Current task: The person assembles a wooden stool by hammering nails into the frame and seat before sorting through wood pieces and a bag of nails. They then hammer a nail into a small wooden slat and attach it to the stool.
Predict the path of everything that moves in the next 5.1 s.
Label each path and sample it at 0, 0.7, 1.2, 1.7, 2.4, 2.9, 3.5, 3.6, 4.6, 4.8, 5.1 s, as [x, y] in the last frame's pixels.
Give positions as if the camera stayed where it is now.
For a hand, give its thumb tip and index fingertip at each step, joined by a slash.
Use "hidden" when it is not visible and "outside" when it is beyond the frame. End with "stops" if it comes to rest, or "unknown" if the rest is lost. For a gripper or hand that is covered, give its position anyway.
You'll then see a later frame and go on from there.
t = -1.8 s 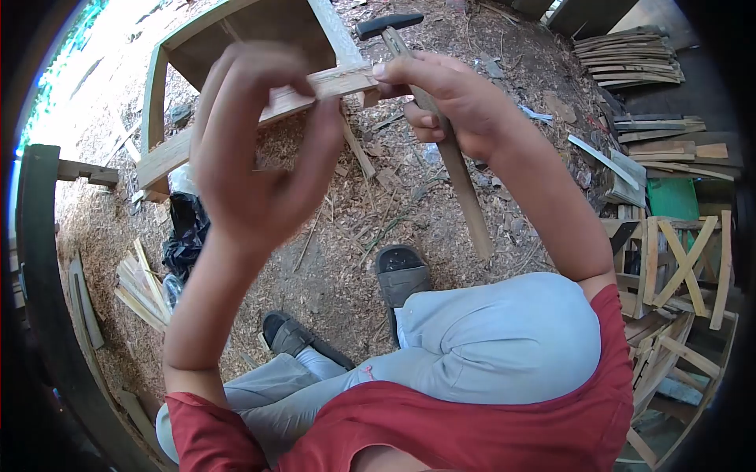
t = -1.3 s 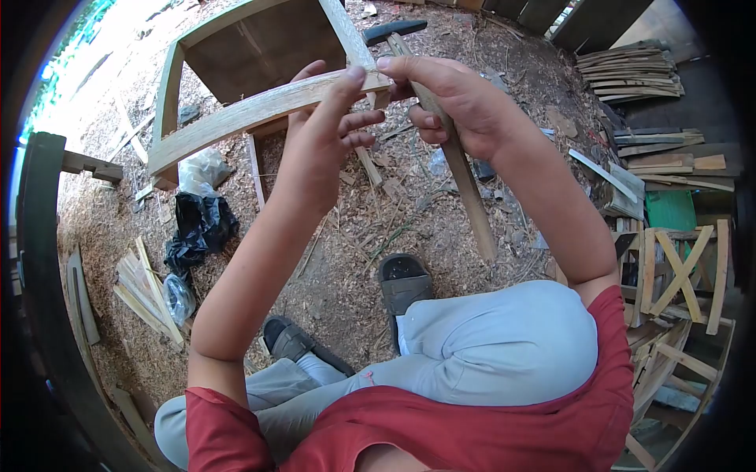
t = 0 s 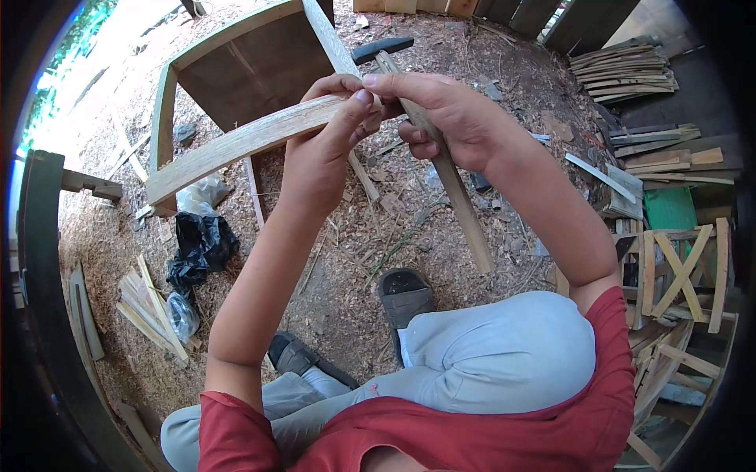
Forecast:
wooden-handled hammer: [438, 144] [465, 136] [425, 6] [449, 68] [455, 123] [440, 133] [453, 134] [466, 112] [451, 150] [437, 135] [413, 87]
small pale wooden slat: [257, 136] [247, 139] [240, 153] [245, 151] [257, 147] [251, 155] [252, 158] [252, 158] [252, 159] [224, 163] [175, 221]
left hand: [356, 97]/[356, 85] [360, 93]/[358, 87] [363, 100]/[363, 97] [369, 114]/[362, 116] [376, 118]/[373, 117] [376, 124]/[373, 121] [374, 122]/[373, 116] [375, 123]/[373, 116] [370, 126]/[365, 121] [346, 105]/[342, 104] [297, 142]/[294, 130]
right hand: [368, 82]/[375, 102] [412, 41]/[423, 87] outside/[381, 8] [446, 66]/[426, 59] [454, 129]/[438, 98] [441, 155]/[402, 84] [452, 140]/[418, 85] [455, 125]/[426, 57] [399, 84]/[402, 109] [389, 69]/[392, 95] [334, 51]/[343, 70]

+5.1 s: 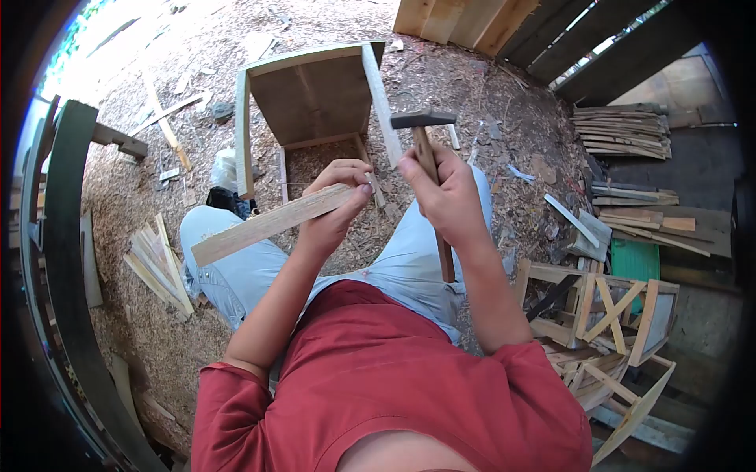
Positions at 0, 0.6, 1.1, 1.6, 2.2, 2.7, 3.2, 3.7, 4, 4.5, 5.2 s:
wooden-handled hammer: [433, 189] [389, 200] [398, 191] [313, 243] [178, 303] [229, 253] [310, 264] [302, 259] [297, 261] stops
small pale wooden slat: [279, 219] [268, 257] [292, 262] [219, 333] [129, 342] [172, 293] [263, 275] stops
left hand: [365, 191]/[365, 184] [344, 197]/[342, 188] [357, 196]/[328, 168] [288, 271]/[266, 246] [133, 339]/[103, 326] [188, 279]/[181, 266] [281, 263]/[279, 251] stops
right hand: [402, 161]/[402, 166] [351, 183]/[353, 176] [366, 179]/[359, 179] [266, 242]/[271, 249] [131, 286]/[142, 288] [204, 243]/[209, 246] [302, 259]/[302, 250] [298, 256]/[291, 244] [294, 259]/[281, 248] stops

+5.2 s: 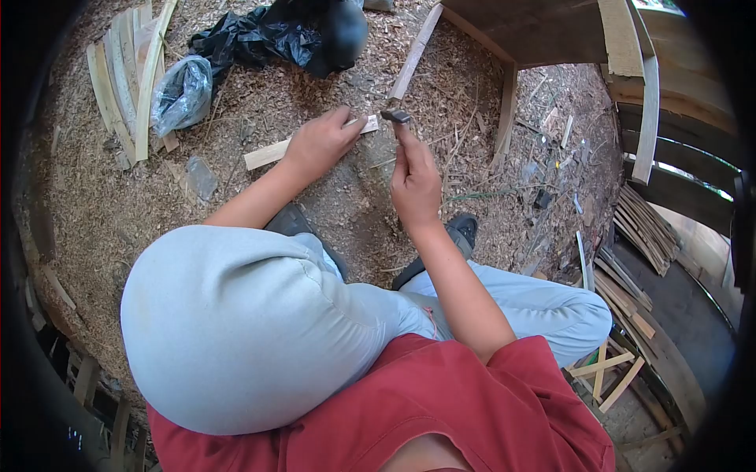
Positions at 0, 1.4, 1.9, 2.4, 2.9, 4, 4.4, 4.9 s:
wooden-handled hammer: [406, 163] [400, 160] [399, 160] [414, 149] [412, 152] [401, 159] [406, 157] [398, 161]
right hand: [399, 153]/[399, 121] [393, 155]/[389, 124] [394, 154]/[389, 123] [411, 137]/[413, 109] [407, 142]/[411, 115] [397, 152]/[394, 122] [396, 153]/[395, 120] [390, 155]/[387, 123]

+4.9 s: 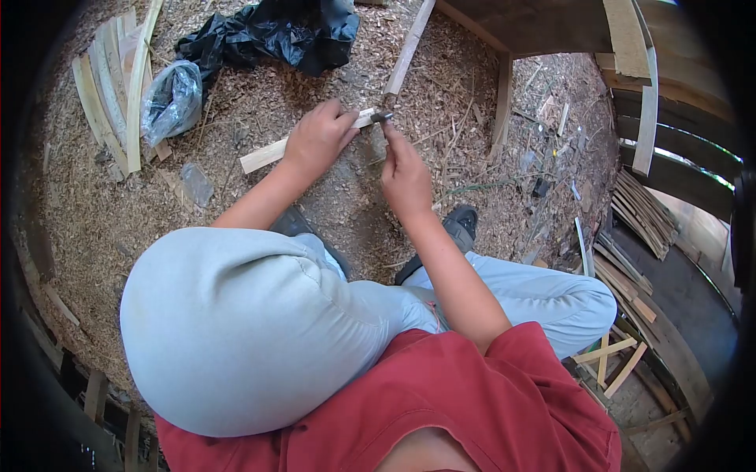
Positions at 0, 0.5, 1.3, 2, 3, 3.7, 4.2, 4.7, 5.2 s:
wooden-handled hammer: [397, 158] [413, 147] [403, 150] [409, 147] [432, 144] [446, 150] [473, 152] [435, 141] [523, 140]
small pale wooden slat: [308, 140] [314, 144] [330, 147] [334, 143] [329, 140] [339, 130] [340, 126] [350, 137] [376, 132]
left hand: [355, 130]/[357, 113] [353, 129]/[349, 121] [355, 119]/[355, 135] [356, 116]/[351, 125] [358, 105]/[353, 115] [362, 105]/[358, 113] [366, 103]/[357, 117] [371, 110]/[367, 119] [436, 139]/[416, 133]
right hand: [389, 152]/[385, 120] [406, 137]/[412, 109] [396, 141]/[397, 112] [416, 137]/[421, 105] [421, 132]/[432, 90] [433, 138]/[442, 105] [458, 137]/[477, 100] [426, 125]/[430, 88] [513, 133]/[502, 104]

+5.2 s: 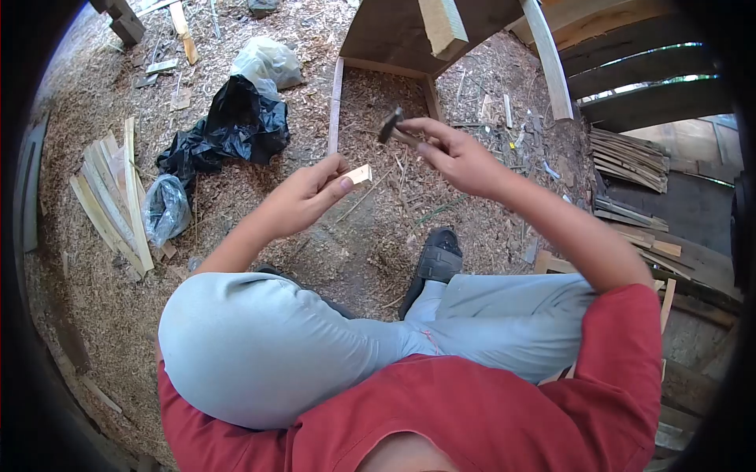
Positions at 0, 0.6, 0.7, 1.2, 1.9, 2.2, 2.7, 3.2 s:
wooden-handled hammer: [431, 151] [471, 192] [467, 197] [472, 202] [469, 201] [473, 188] [460, 195] [455, 197]
small pale wooden slat: [307, 195] [373, 164] [393, 159] [396, 167] [400, 189] [420, 202] [401, 212] [362, 188]
left hand: [350, 183]/[341, 184] [410, 160]/[399, 165] [424, 158]/[415, 160] [422, 167]/[416, 161] [426, 170]/[415, 178] [440, 172]/[434, 188] [419, 180]/[409, 173] [397, 157]/[380, 169]
right hand: [417, 150]/[403, 130] [458, 167]/[447, 160] [458, 169]/[448, 162] [465, 181]/[456, 174] [456, 181]/[454, 174] [457, 172]/[456, 170] [447, 175]/[445, 173] [441, 182]/[438, 180]

